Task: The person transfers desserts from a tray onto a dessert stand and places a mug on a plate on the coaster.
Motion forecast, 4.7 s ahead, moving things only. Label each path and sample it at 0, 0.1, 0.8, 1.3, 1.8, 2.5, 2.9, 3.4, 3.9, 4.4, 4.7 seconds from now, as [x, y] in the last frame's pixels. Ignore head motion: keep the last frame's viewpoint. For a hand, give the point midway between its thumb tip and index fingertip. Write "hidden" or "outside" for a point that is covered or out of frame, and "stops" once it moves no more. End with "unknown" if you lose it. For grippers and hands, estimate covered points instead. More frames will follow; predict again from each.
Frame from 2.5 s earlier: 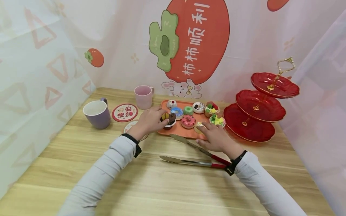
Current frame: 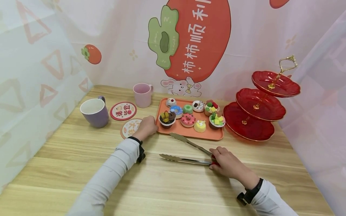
metal tongs with red handles: [204, 156] [204, 156] [204, 156] [206, 153] [210, 145] [206, 139] [203, 139] [200, 138] stops
right hand: [208, 161] [208, 161] [208, 161] [210, 157] [213, 150] [209, 145] [205, 145] [202, 144] stops

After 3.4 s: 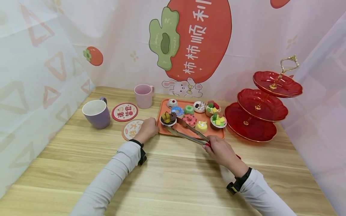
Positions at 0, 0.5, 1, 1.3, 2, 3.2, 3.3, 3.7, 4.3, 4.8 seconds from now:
metal tongs with red handles: [201, 139] [201, 139] [201, 139] [201, 140] [208, 139] [231, 144] [233, 146] [242, 149] [255, 151] [265, 153]
chocolate cupcake with yellow chunks: [168, 119] [168, 119] [169, 119] [168, 120] [175, 117] [198, 116] [200, 116] [210, 116] [224, 115] [236, 115]
right hand: [203, 144] [203, 144] [203, 144] [203, 145] [210, 146] [233, 152] [235, 153] [245, 156] [258, 159] [268, 161]

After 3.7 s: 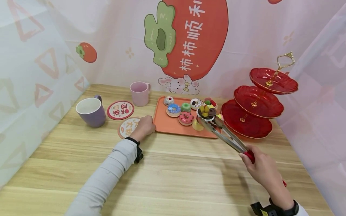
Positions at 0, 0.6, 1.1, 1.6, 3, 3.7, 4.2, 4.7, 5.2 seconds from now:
metal tongs with red handles: [239, 146] [252, 148] [261, 150] [261, 151] [255, 136] [258, 139] [259, 143] [260, 146] [254, 149]
chocolate cupcake with yellow chunks: [207, 113] [221, 112] [232, 113] [235, 115] [234, 110] stops
right hand: [241, 153] [255, 156] [264, 158] [267, 160] [260, 149] [263, 153] [263, 154] [263, 156] [258, 158]

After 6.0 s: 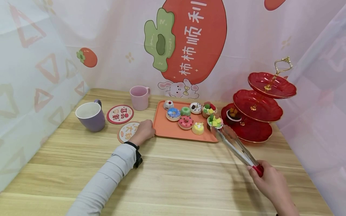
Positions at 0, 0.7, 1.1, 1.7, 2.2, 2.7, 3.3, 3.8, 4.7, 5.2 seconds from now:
metal tongs with red handles: [248, 158] [246, 156] [244, 154] [242, 151] [240, 151] [240, 153] [245, 156] [250, 159] [263, 162] [271, 164]
cupcake with green and yellow fruit topping: [215, 123] [215, 123] [215, 123] [214, 123] [213, 123] [213, 123] [216, 123] [222, 122] [236, 124] [245, 126]
right hand: [251, 166] [249, 164] [246, 161] [243, 160] [242, 159] [242, 160] [246, 164] [252, 167] [266, 171] [273, 173]

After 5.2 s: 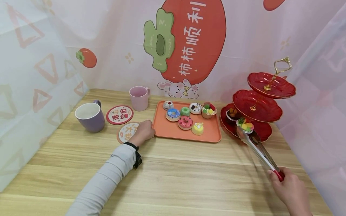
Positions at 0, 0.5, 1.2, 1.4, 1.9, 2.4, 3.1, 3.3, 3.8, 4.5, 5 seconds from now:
metal tongs with red handles: [271, 164] [280, 159] [279, 150] [276, 149] [276, 149] [276, 150] [278, 152] [281, 154] [280, 157] [268, 157] [256, 152]
cupcake with green and yellow fruit topping: [245, 126] [256, 126] stops
right hand: [273, 173] [282, 169] [280, 161] [279, 160] [279, 161] [278, 162] [281, 165] [284, 167] [282, 171] [272, 167] [259, 162]

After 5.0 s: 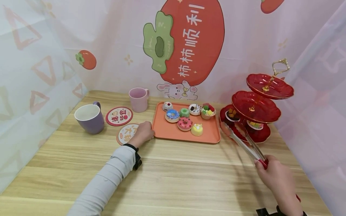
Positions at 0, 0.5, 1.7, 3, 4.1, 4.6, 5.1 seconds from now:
metal tongs with red handles: [255, 152] [244, 147] [230, 133] [226, 130] [232, 139] [243, 146] [259, 152]
tan tart with red, green and yellow fruit: [208, 112] [208, 112] [208, 112] [209, 111] [211, 117] [219, 120] [233, 122]
right hand: [258, 162] [247, 158] [234, 143] [230, 138] [236, 148] [247, 155] [261, 160]

